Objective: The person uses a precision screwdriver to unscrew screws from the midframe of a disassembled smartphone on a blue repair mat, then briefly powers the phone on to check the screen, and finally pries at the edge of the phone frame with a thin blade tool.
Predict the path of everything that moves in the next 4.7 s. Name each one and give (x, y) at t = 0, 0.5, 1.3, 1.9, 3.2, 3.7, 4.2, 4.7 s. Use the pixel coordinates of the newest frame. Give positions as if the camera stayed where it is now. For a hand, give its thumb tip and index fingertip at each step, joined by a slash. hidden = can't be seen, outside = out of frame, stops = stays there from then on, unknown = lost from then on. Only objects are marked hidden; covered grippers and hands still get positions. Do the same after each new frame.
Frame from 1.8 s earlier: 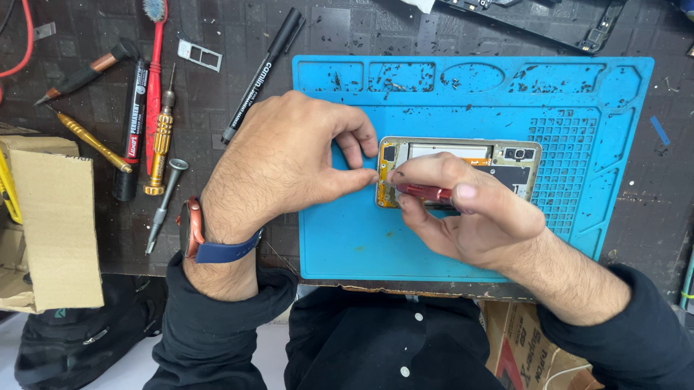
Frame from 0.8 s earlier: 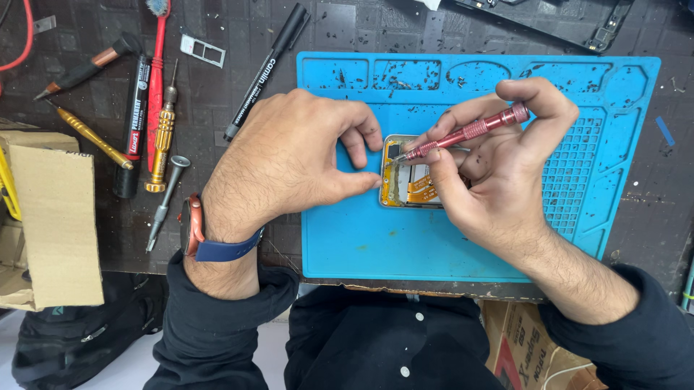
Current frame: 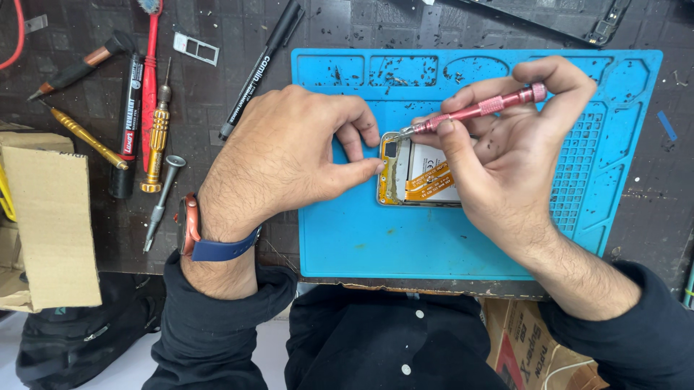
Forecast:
red precision screwdriver: (473, 112) (456, 131) (482, 123) (481, 128) (473, 154) (473, 153) (460, 162) (435, 169)
left hand: (367, 167)/(362, 142) (359, 175)/(362, 140) (380, 164)/(379, 150) (379, 164)/(376, 152) (378, 160)/(376, 155) (378, 161)/(376, 156) (382, 158)/(378, 148) (364, 188)/(381, 132)
right hand: (452, 120)/(516, 84) (433, 143)/(491, 90) (450, 133)/(526, 95) (446, 137)/(524, 91) (436, 153)/(515, 132) (437, 151)/(514, 132) (413, 168)/(495, 122) (405, 182)/(469, 139)

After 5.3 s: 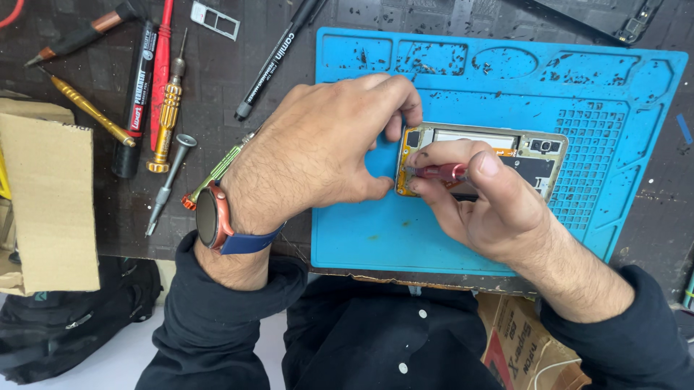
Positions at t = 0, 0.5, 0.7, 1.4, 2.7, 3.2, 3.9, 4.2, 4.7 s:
red precision screwdriver: (442, 172) (426, 180) (424, 187) (411, 203) (417, 202) (415, 189) (417, 188) (408, 192) (427, 185)
left hand: (387, 178)/(401, 122) (384, 184)/(403, 121) (388, 180)/(403, 119) (392, 199)/(397, 122) (388, 198)/(397, 119) stops
right hand: (421, 177)/(463, 148) (426, 192)/(436, 171) (420, 183)/(438, 174) (403, 207)/(414, 209) (399, 215)/(413, 220) (405, 191)/(425, 187) (398, 192)/(419, 186) (401, 201)/(408, 193) (399, 206)/(437, 195)

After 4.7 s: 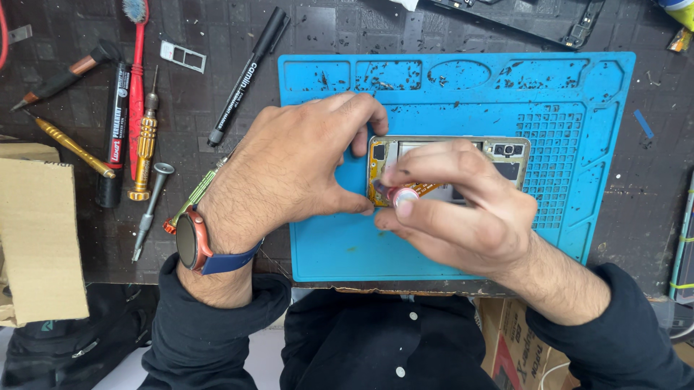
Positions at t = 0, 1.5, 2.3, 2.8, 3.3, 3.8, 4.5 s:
red precision screwdriver: (397, 195) (515, 46) (458, 111) (458, 112) (457, 113) (433, 137) (393, 142)
right hand: (374, 217)/(404, 205) (491, 55)/(570, 22) (454, 109)/(501, 76) (452, 108)/(497, 86) (449, 109)/(498, 88) (418, 139)/(458, 108) (369, 144)/(403, 134)

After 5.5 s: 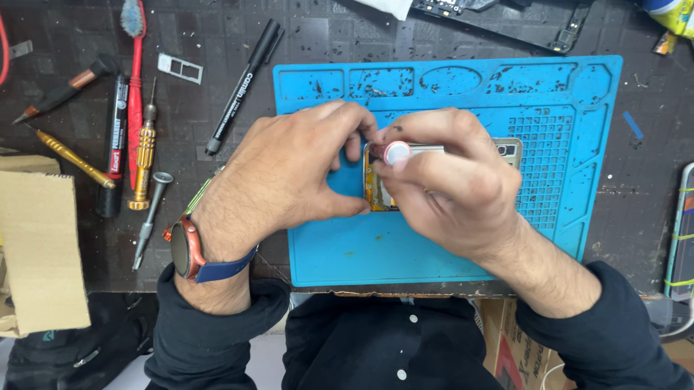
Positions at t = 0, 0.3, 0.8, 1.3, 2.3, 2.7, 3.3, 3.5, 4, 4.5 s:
red precision screwdriver: (389, 152) (392, 163) (384, 165) (379, 169) (387, 154) (390, 153) (468, 105) (515, 60) (489, 64) (420, 131)
right hand: (378, 154)/(386, 150) (380, 162)/(405, 161) (360, 176)/(385, 166) (368, 175)/(384, 172) (374, 174)/(398, 159) (384, 161)/(405, 152) (434, 114)/(485, 84) (488, 82)/(568, 32) (474, 75)/(526, 42) (405, 148)/(446, 62)

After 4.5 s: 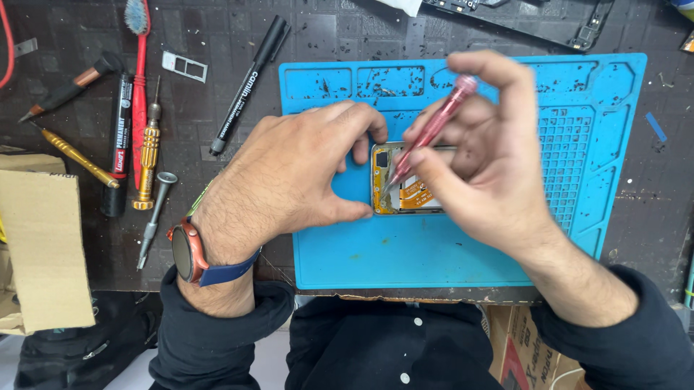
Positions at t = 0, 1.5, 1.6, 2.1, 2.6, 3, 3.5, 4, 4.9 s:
red precision screwdriver: (429, 132) (411, 151) (411, 151) (413, 152) (414, 159) (405, 186) (404, 221) (379, 273) (386, 254)
right hand: (414, 150)/(458, 61) (402, 178)/(421, 97) (403, 178)/(420, 96) (404, 178)/(421, 98) (403, 183)/(419, 110) (399, 200)/(407, 146) (384, 235)/(363, 221) (367, 269)/(362, 298) (378, 261)/(392, 291)

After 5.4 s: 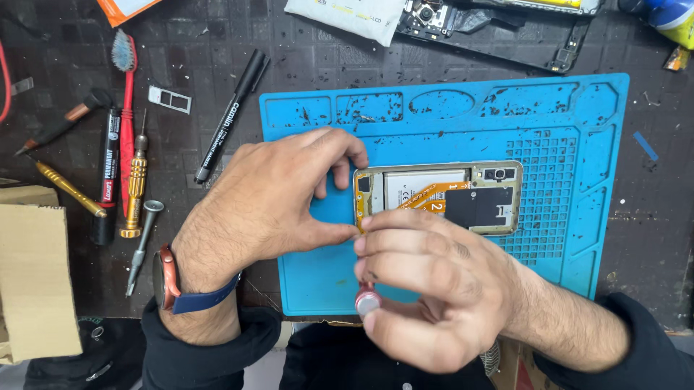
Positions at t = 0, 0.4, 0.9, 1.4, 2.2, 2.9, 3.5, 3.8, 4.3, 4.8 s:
red precision screwdriver: (365, 288) (371, 283) (360, 286) (361, 277) (359, 284) (363, 280) (354, 270) (356, 285) (357, 282) (352, 278)
right hand: (362, 287)/(373, 319) (359, 283)/(367, 322) (349, 283)/(350, 318) (363, 285)/(367, 298) (351, 273)/(356, 317) (350, 276)/(343, 321) (361, 273)/(350, 299) (358, 278)/(354, 304) (358, 276)/(351, 325) (355, 276)/(352, 299)

